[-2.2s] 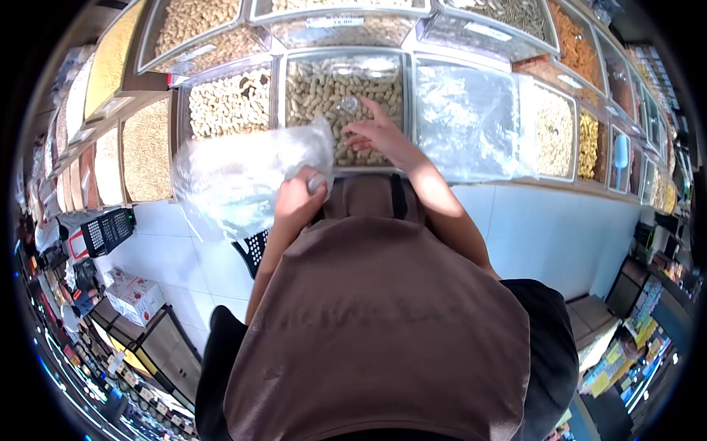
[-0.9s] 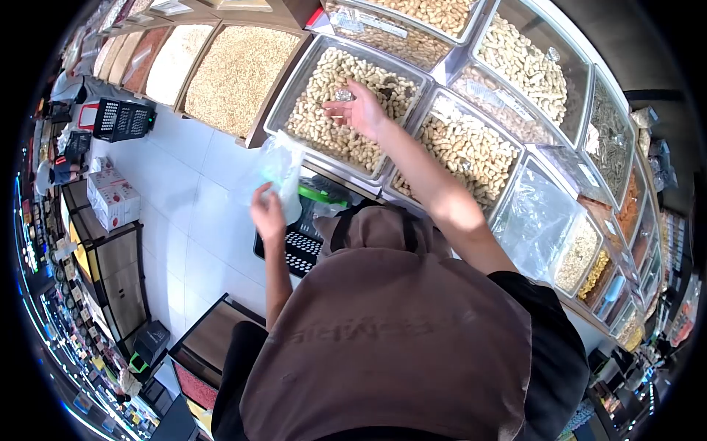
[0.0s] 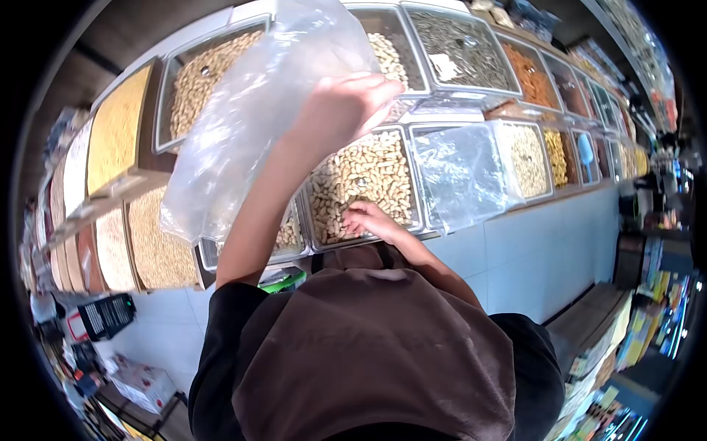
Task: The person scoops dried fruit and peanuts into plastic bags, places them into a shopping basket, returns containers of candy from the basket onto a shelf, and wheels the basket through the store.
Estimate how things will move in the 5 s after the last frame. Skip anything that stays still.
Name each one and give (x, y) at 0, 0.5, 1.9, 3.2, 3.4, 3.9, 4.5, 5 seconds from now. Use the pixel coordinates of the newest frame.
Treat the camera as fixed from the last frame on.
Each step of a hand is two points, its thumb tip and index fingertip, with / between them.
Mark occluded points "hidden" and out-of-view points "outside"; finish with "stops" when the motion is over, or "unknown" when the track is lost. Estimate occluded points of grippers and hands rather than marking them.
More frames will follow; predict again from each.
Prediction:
clear plastic bag: (260, 116) (321, 131) (331, 197) (317, 294) stops
black shopping basket with green handle: (283, 283) (283, 283) (283, 283) (297, 316) (300, 318) (317, 338) (323, 350) (346, 341)
left hand: (386, 102)/(393, 80) (274, 139)/(237, 109) (316, 207)/(288, 196) (251, 270)/(258, 269) (270, 280)/(276, 281) (348, 315)/(351, 316) (384, 375)/(383, 375) (377, 403)/(373, 399)
right hand: (346, 213)/(345, 218) (361, 205)/(354, 212) (424, 242)/(421, 248) (414, 305)/(415, 309) (439, 303)/(440, 307) (430, 347)/(430, 346) (430, 397)/(429, 397) (423, 404)/(426, 394)

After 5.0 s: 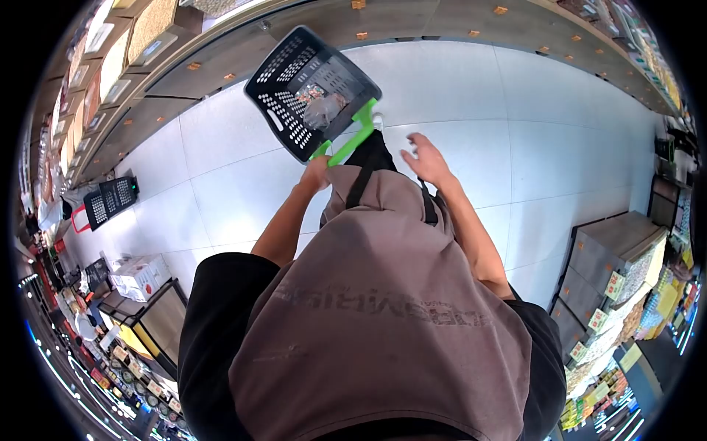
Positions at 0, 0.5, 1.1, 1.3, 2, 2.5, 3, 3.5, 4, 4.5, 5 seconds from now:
black shopping basket with green handle: (313, 96) (356, 89) (360, 95) (370, 94) (416, 51) (439, 31) (476, 26) (526, 33) (565, 45) (581, 40) (597, 42)
left hand: (337, 167)/(333, 165) (342, 177)/(340, 174) (351, 170)/(346, 168) (349, 165)/(344, 163) (363, 111)/(361, 105) (380, 62)/(381, 57) (412, 25)/(419, 14) (457, 15)/(462, 9) (513, 28)/(513, 23) (542, 29)/(540, 29) (564, 32)/(565, 32)
right hand: (404, 151)/(411, 140) (369, 167)/(382, 159) (371, 167)/(389, 161) (371, 168)/(390, 163) (390, 127)/(401, 126) (396, 86)/(406, 93) (420, 53)/(422, 62) (461, 45)/(461, 53) (526, 51)/(528, 57) (555, 55)/(556, 62) (577, 51)/(576, 60)

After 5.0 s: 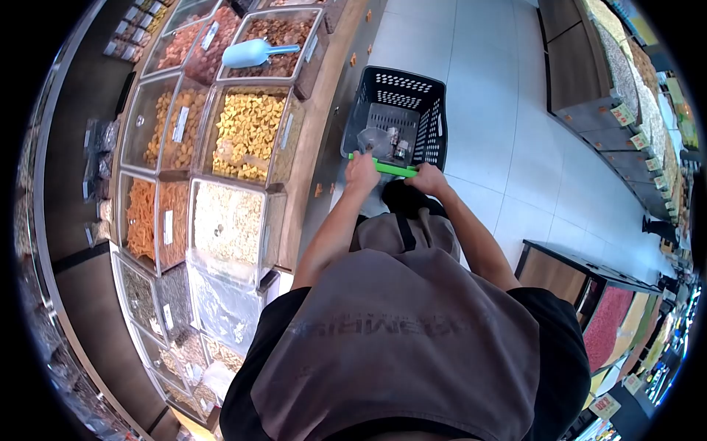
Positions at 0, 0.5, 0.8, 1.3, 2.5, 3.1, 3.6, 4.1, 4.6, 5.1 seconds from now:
black shopping basket with green handle: (394, 121) (401, 94) (404, 80) (415, 48) (414, 11) outside outside outside stops
left hand: (372, 172)/(369, 160) (382, 114)/(379, 109) (388, 93)/(385, 89) (396, 37)/(395, 36) outside outside outside outside outside outside
right hand: (406, 181)/(416, 177) (414, 128)/(425, 130) (424, 105)/(432, 107) (434, 52)/(436, 55) outside outside outside (466, 2)/(468, 8) (483, 18)/(485, 26) outside

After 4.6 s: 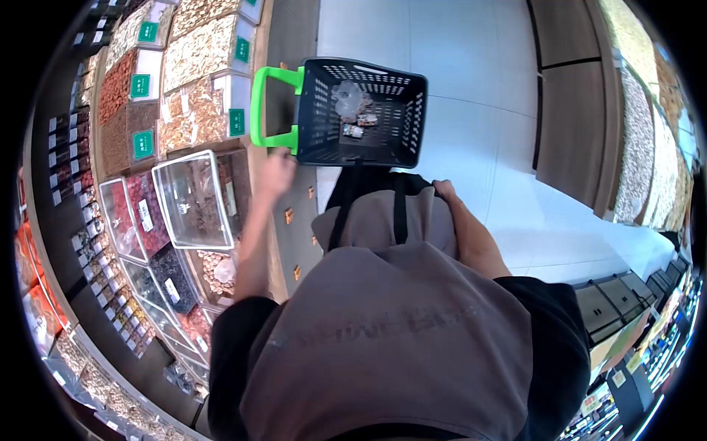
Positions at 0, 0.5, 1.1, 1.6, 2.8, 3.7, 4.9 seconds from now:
clear jar of colorful candy: (367, 119) (367, 119) (367, 114) (380, 125) hidden (157, 277) (135, 229)
clear jar of colorful candy: (353, 131) (353, 131) (352, 127) (358, 125) hidden (186, 338) (143, 264)
left hand: (291, 158)/(287, 151) (343, 157)/(342, 157) (359, 125)/(353, 132) (362, 123)/(361, 129) (372, 308)/(376, 318) (192, 340)/(183, 319) (145, 265)/(149, 245)
right hand: (433, 181)/(437, 187) (374, 118)/(378, 122) (375, 122)/(375, 110) (383, 131)/(388, 127) (393, 193)/(410, 184) (162, 262)/(149, 245) (130, 215)/(147, 230)

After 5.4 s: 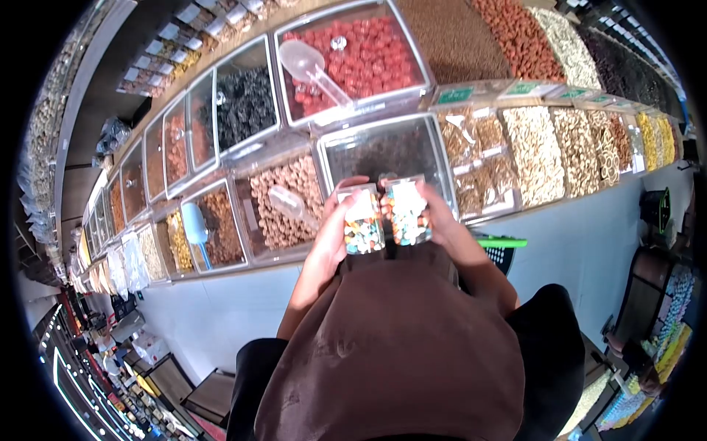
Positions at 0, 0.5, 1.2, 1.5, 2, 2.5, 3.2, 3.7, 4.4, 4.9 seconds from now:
black shopping basket with green handle: (497, 256) (497, 256) (497, 256) (497, 256) (497, 256) (477, 280) (468, 303) (451, 332) (428, 365) (426, 378)
clear jar of colorful candy: (407, 211) (409, 115) outside outside outside hidden hidden hidden hidden hidden
clear jar of colorful candy: (361, 219) (360, 111) outside outside outside hidden hidden hidden hidden hidden
left hand: (357, 190)/(368, 179) (383, 121)/(366, 73) outside outside outside (307, 269)/(306, 273) (314, 300)/(314, 302) (319, 342)/(319, 342) (396, 378)/(405, 370) (416, 399)/(411, 396)
right hand: (412, 182)/(388, 186) (392, 126)/(399, 84) outside outside outside (490, 232)/(493, 240) (471, 243)/(471, 242) (445, 322)/(445, 326) (410, 376)/(414, 373) (431, 402)/(434, 398)

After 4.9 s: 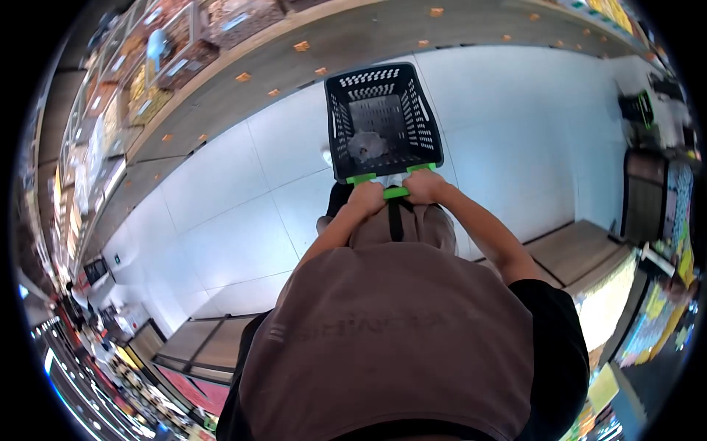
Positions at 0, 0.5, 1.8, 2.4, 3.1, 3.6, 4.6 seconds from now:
black shopping basket with green handle: (382, 121) (332, 124) (197, 138) (182, 135) (172, 127) (169, 131) (163, 126)
left hand: (384, 198)/(377, 198) (381, 189)/(375, 186) (259, 123)/(261, 126) (225, 128)/(221, 135) (205, 127)/(206, 134) (197, 129)/(198, 137) (199, 84)/(193, 83)
right hand: (408, 196)/(411, 191) (397, 172)/(401, 163) (247, 98)/(243, 95) (218, 111)/(219, 108) (205, 108)/(207, 107) (202, 108)/(195, 107) outside

